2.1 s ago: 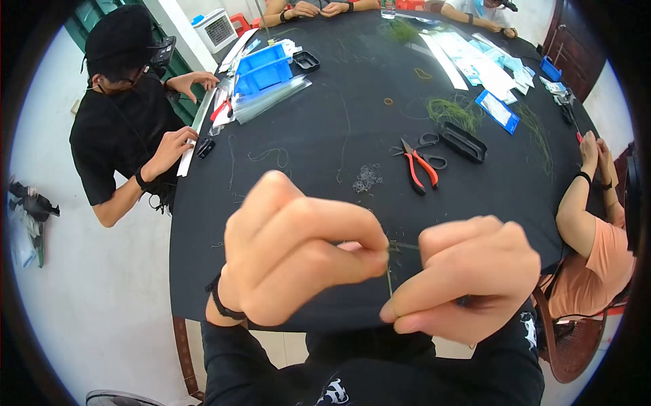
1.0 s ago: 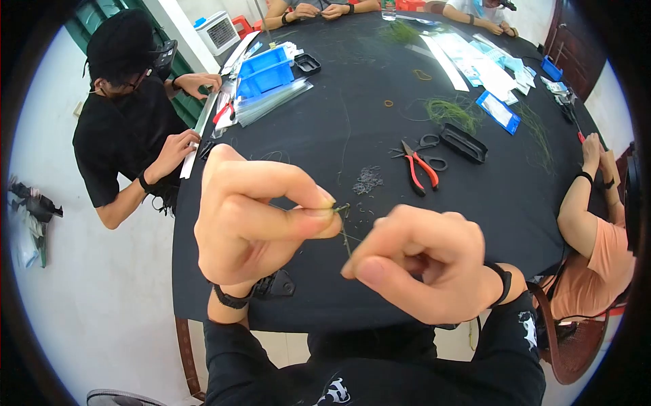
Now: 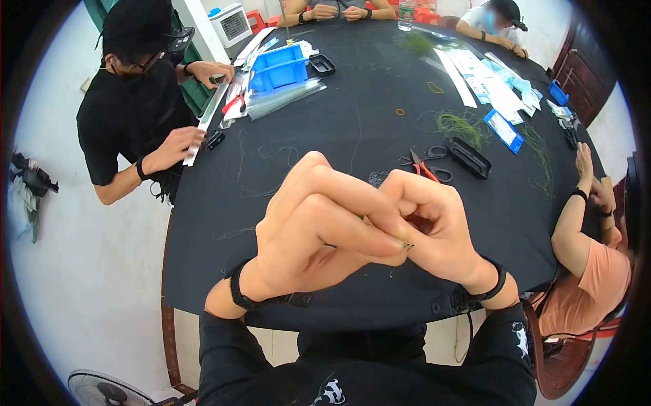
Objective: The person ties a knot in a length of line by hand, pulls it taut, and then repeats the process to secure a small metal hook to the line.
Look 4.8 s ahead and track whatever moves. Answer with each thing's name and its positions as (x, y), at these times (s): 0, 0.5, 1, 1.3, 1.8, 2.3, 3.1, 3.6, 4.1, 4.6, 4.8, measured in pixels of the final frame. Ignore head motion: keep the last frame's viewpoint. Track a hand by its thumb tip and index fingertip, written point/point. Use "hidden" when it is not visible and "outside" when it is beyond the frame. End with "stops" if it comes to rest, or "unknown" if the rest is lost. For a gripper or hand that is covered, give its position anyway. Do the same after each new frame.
green fishing line with tied hook: (407, 245) (409, 191) (423, 150) (454, 231) (452, 208) (381, 94) (378, 196) (431, 218) (449, 260) (303, 258) (251, 292)
left hand: (398, 243)/(387, 233) (366, 219)/(337, 218) (396, 214)/(393, 213) (386, 213)/(387, 203) (367, 204)/(361, 196) (134, 164)/(152, 138) (253, 125)/(251, 117) (390, 200)/(388, 190) (398, 218)/(394, 199) (265, 214)/(258, 208) (230, 269)/(221, 266)
right hand: (373, 225)/(372, 221) (450, 157)/(436, 158) (443, 140)/(432, 136) (401, 232)/(391, 221) (463, 207)/(471, 193) (603, 141)/(608, 128) (578, 126)/(579, 115) (412, 204)/(421, 184) (403, 206)/(405, 197) (349, 246)/(352, 263) (309, 273)/(309, 280)

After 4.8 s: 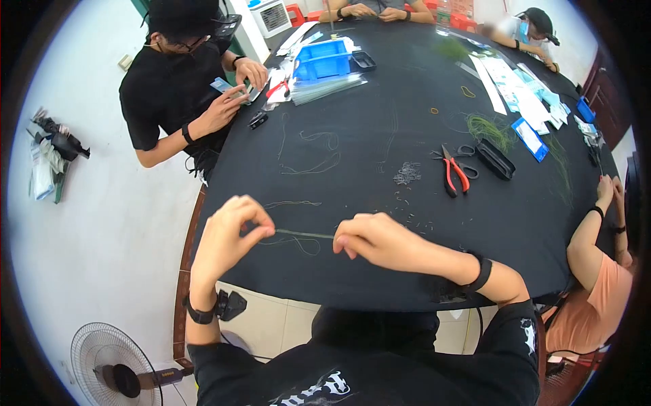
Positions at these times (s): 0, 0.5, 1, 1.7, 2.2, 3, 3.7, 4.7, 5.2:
green fishing line with tied hook: (303, 234) (279, 219) (284, 207) stops
green fishing line: (394, 134) (394, 134) (394, 134) (394, 134) (394, 128) (406, 139) (424, 161) (507, 179) (545, 191)
left hand: (271, 231)/(264, 227) (242, 224)/(242, 219) (363, 189)/(380, 177) (376, 176)/(382, 169) (367, 181)/(382, 168) (403, 144)/(395, 144) (416, 171)/(421, 153) (401, 158)/(410, 151) (391, 162)/(403, 153)
right hand: (345, 240)/(344, 247) (323, 224)/(332, 216) (359, 270)/(362, 277) (364, 260)/(365, 268) (361, 258)/(364, 268) (435, 158)/(433, 141) (455, 168)/(442, 181) (621, 232)/(621, 226) (584, 174)/(559, 162)

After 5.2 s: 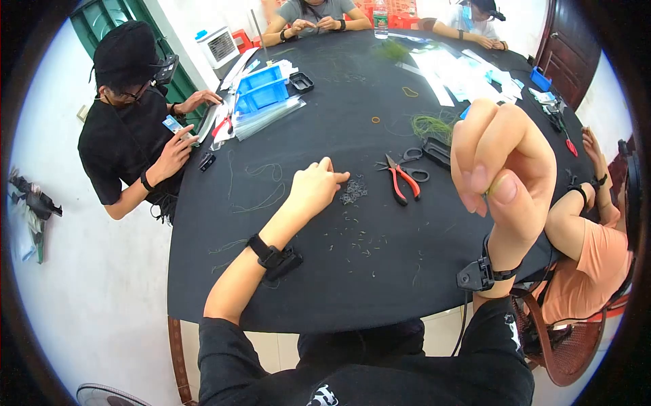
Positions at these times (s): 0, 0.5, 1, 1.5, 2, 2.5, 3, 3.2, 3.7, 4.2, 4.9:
green fishing line: (486, 193) (378, 181) (351, 180) (362, 170) (358, 183) (327, 200) (318, 195) (297, 246) (376, 229) (366, 259) (376, 236)
small metal hook: hidden (338, 160) (339, 178) (357, 167) (351, 181) (348, 190) (338, 189) (317, 174) (300, 179) (337, 222) (370, 239)
left hand: (336, 186)/(346, 174) (328, 159)/(339, 159) (319, 171)/(327, 181) (343, 187)/(349, 163) (332, 190)/(327, 176) (328, 200)/(319, 187) (321, 196)/(316, 181) (299, 182)/(290, 168) (285, 187)/(273, 172) (312, 214)/(308, 205) (353, 243)/(346, 232)
right hand: (513, 181)/(481, 169) (385, 168)/(381, 166) (357, 183)/(356, 168) (364, 172)/(366, 167) (360, 179)/(359, 182) (364, 187)/(364, 184) (372, 165)/(329, 138) (320, 255)/(316, 267) (579, 186)/(569, 223) (439, 186)/(436, 143) (379, 225)/(389, 216)

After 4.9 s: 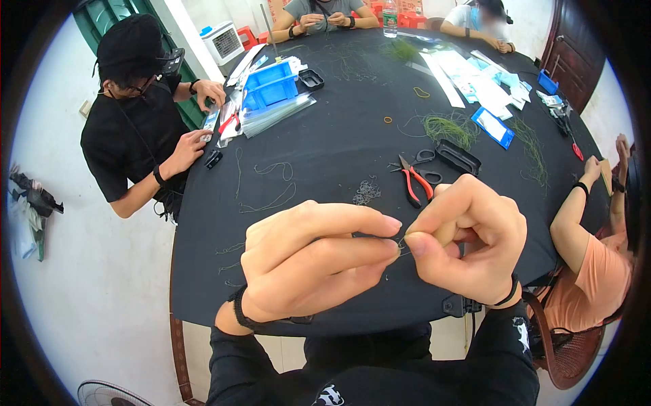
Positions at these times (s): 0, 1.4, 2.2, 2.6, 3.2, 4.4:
green fishing line: (403, 246) (400, 239) (353, 238) (386, 248) (380, 243) (394, 223)
small metal hook: (400, 250) (391, 250) (355, 224) (366, 233) (381, 242) (377, 238)
left hand: (380, 252)/(378, 243) (364, 251)/(359, 254) (341, 229)/(331, 226) (352, 235)/(333, 235) (353, 250)/(359, 242) (350, 240)/(357, 235)
right hand: (408, 235)/(421, 227) (415, 219)/(420, 212) (361, 253)/(366, 245) (397, 261)/(415, 249) (378, 223)/(382, 215) (406, 278)/(406, 267)

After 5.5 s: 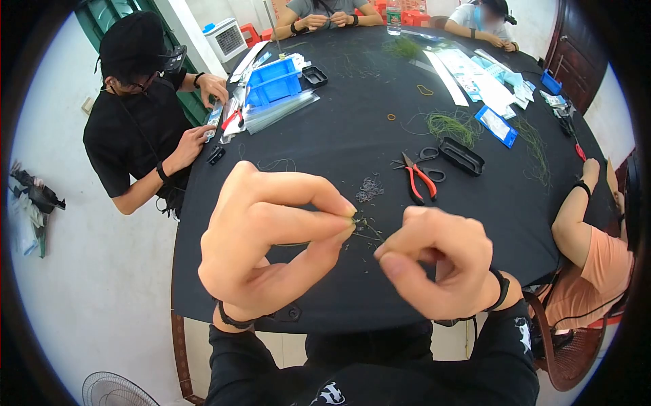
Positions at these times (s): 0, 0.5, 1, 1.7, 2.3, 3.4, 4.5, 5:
green fishing line: (368, 238) (372, 237) (380, 242) (363, 263) (397, 222) (394, 256) (390, 265) (397, 286)
small metal hook: (358, 223) (362, 239) (378, 238) (358, 220) (340, 235) (376, 270) (389, 275) (388, 293)
left hand: (336, 227)/(328, 224) (342, 239)/(327, 240) (348, 245)/(349, 239) (334, 225)/(331, 221) (328, 238)/(299, 228) (339, 267)/(342, 259) (358, 276)/(364, 270) (357, 307)/(364, 285)
right hand: (387, 257)/(394, 258) (393, 241)/(402, 244) (373, 283)/(383, 274) (371, 341)/(382, 327) (489, 176)/(477, 191) (431, 251)/(433, 250) (405, 260)/(406, 254) (424, 281)/(422, 281)

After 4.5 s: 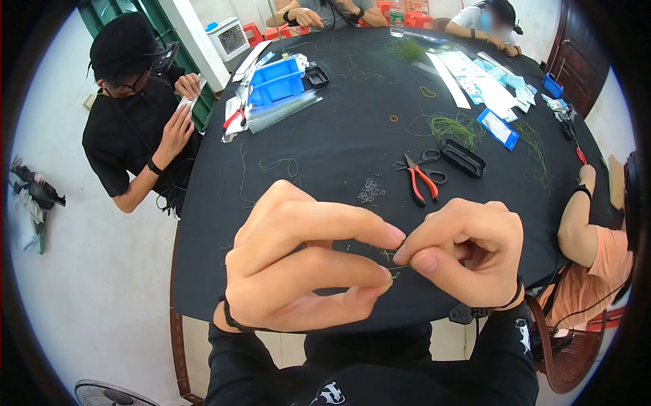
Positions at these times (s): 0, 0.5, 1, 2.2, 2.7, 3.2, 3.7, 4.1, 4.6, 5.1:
green fishing line: (395, 266) (401, 287) (405, 289) (414, 277) (414, 279) (407, 265) (385, 253) (382, 256) (391, 255) (400, 244)
small metal hook: (394, 276) (392, 294) (395, 299) (396, 280) (397, 281) (393, 274) (367, 258) (367, 256) (367, 267) (371, 254)
left hand: (362, 277)/(369, 271) (361, 308)/(369, 286) (368, 315)/(373, 297) (367, 275)/(367, 281) (363, 281)/(375, 280) (361, 273)/(367, 275) (352, 252)/(328, 257) (355, 255)/(327, 255) (351, 259)/(332, 264) (361, 256)/(335, 253)
right hand: (409, 262)/(411, 255) (428, 282)/(426, 282) (430, 287)/(431, 285) (447, 280)/(450, 280) (442, 281)/(454, 280) (426, 243)/(438, 242) (380, 285)/(386, 274) (382, 291)/(393, 283) (417, 241)/(417, 242) (432, 228)/(435, 227)

